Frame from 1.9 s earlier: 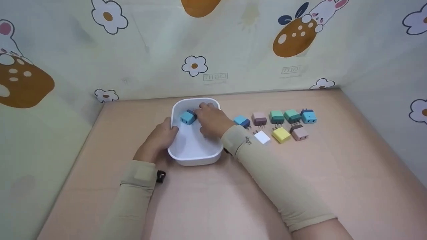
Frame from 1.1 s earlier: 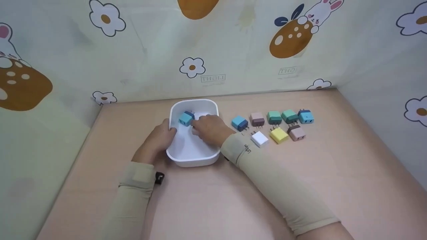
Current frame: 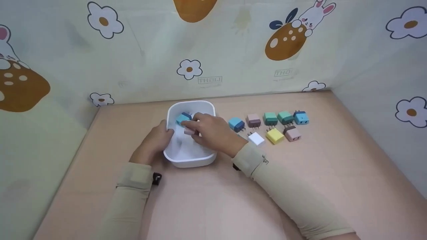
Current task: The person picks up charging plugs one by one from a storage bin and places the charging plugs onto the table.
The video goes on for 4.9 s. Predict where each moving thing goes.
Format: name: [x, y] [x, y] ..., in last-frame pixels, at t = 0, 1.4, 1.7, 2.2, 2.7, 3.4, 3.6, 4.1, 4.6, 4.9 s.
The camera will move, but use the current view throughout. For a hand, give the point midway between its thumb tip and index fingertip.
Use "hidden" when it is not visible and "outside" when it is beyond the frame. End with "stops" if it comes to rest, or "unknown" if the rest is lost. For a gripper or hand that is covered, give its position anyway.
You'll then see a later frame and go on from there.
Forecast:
pink charging plug: [190, 129] [245, 107] [270, 102] [289, 101] [304, 107] [312, 123] [311, 126] [308, 130] stops
right hand: [183, 131] [238, 108] [264, 103] [283, 104] [297, 110] [306, 127] [305, 129] [303, 132] stops

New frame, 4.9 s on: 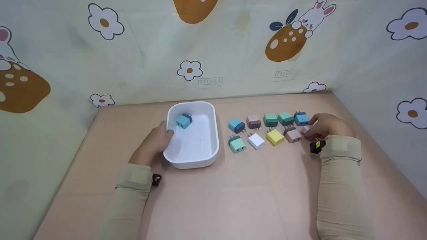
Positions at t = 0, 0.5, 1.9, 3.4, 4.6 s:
right hand: [304, 134] [306, 134] [294, 124] [255, 126] [214, 144]

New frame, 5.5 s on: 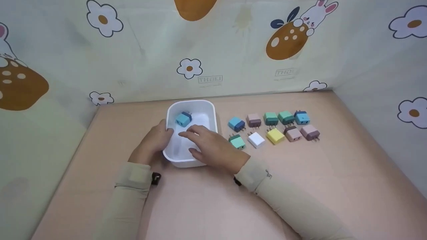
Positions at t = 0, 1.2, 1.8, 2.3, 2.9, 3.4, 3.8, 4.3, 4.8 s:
blue charging plug: [183, 119] [183, 120] [185, 125] [190, 134] [192, 139] [192, 133] [198, 135] [218, 135] [231, 130]
right hand: [182, 143] [186, 128] [188, 133] [187, 136] [189, 143] [187, 137] [191, 139] [209, 137] [220, 131]

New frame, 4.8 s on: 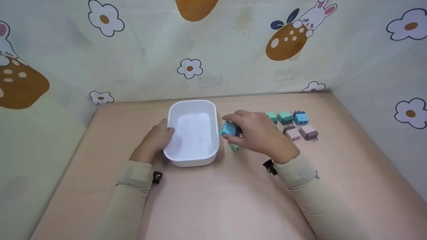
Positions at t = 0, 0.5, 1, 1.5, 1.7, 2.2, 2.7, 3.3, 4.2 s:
blue charging plug: [231, 129] [237, 132] [241, 132] [236, 141] [236, 149] [237, 155] [242, 164] stops
right hand: [220, 130] [228, 133] [232, 135] [231, 146] [231, 152] [234, 158] [236, 163] [237, 164] [236, 156]

